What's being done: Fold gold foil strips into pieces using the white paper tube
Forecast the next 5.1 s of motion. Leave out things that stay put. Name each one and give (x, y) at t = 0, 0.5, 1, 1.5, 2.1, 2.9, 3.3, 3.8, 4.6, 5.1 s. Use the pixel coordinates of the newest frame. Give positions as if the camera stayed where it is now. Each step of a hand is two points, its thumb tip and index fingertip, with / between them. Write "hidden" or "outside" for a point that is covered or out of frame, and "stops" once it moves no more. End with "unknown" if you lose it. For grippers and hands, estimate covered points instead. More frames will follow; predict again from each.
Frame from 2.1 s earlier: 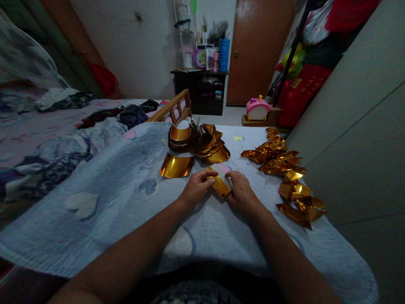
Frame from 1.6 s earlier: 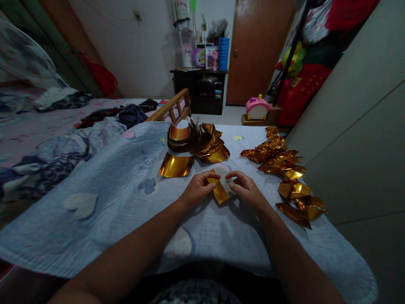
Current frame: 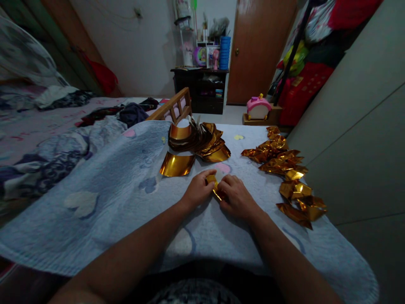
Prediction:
left hand: (213, 183)/(217, 172) (210, 190)/(215, 189) (217, 195)/(216, 198) (217, 193)/(216, 196) (217, 192)/(215, 196) (217, 192)/(214, 193) (216, 192)/(214, 194) (216, 193)/(213, 192) (215, 193)/(214, 193) (216, 194)/(215, 170)
right hand: (222, 197)/(218, 194) (220, 198)/(217, 200) (223, 194)/(222, 197) (222, 191)/(222, 195) (221, 192)/(223, 195) (222, 191)/(223, 194) (223, 191)/(222, 193) (219, 192)/(221, 192) (225, 194)/(222, 183) (224, 191)/(226, 182)

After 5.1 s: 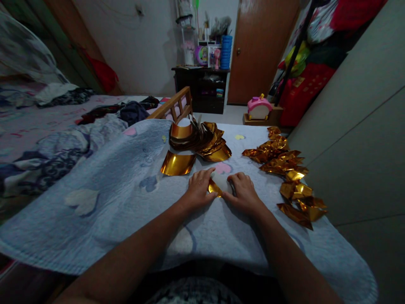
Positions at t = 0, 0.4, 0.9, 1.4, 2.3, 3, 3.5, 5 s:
gold foil sheet with white backing: (217, 187) (219, 184) (220, 179) (219, 184) (221, 188) (220, 196) stops
left hand: (216, 193)/(216, 169) (216, 193)/(219, 164) (224, 189)/(218, 170) (218, 178)/(215, 175) (214, 186)/(217, 183) (211, 201)/(220, 199) (214, 198)/(219, 198) (213, 200)/(216, 201)
right hand: (224, 190)/(227, 182) (222, 193)/(223, 184) (224, 186)/(227, 174) (225, 183)/(226, 178) (229, 184)/(230, 179) (227, 189)/(222, 192) (223, 202)/(222, 195) (223, 199)/(220, 199)

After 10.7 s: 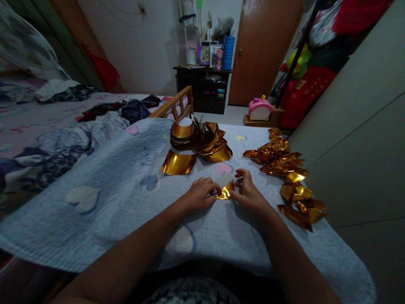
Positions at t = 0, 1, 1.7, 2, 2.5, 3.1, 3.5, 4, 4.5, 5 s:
gold foil sheet with white backing: (225, 192) (226, 192) (219, 179) (218, 177) (219, 188) (221, 192) (222, 187) (222, 187) (217, 187) (218, 186)
left hand: (216, 198)/(221, 195) (221, 197)/(223, 181) (224, 192)/(222, 170) (228, 189)/(224, 179) (221, 179)/(219, 173) (218, 180)/(213, 181) (218, 184)/(217, 183) (215, 188)/(219, 188) (212, 187)/(220, 189) (206, 193)/(220, 189)

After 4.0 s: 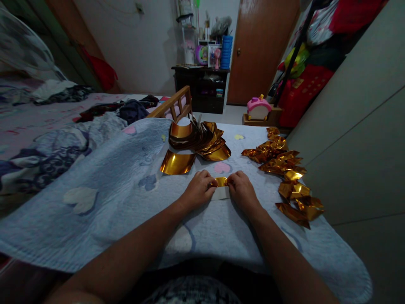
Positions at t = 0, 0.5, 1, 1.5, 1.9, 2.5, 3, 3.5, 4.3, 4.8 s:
left hand: (214, 188)/(218, 187) (211, 187)/(218, 189) (205, 192)/(218, 189) (209, 193)/(219, 189) (214, 194)/(219, 190) (212, 189)/(218, 189) (212, 187)/(218, 189) stops
right hand: (231, 183)/(227, 184) (221, 200)/(216, 189) (227, 199)/(217, 191) (225, 193)/(219, 192) (216, 198)/(216, 192) (216, 191)/(216, 193) (216, 191)/(215, 194) (217, 190)/(215, 193) (219, 189)/(218, 192) (218, 189)/(218, 191)

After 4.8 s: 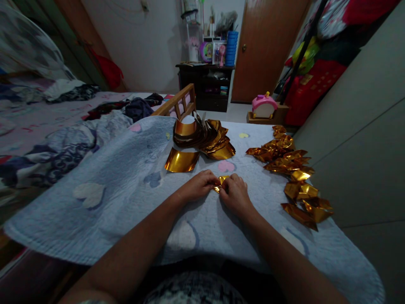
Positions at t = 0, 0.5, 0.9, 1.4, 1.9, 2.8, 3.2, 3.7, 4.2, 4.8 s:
right hand: (222, 187)/(222, 189) (223, 187)/(222, 189) (222, 187)/(221, 185) (218, 188)/(218, 185) (218, 189)/(219, 186) (225, 192)/(218, 180) (231, 198)/(220, 181) (238, 177)/(233, 179) (234, 184)/(232, 180) (233, 184)/(233, 184)

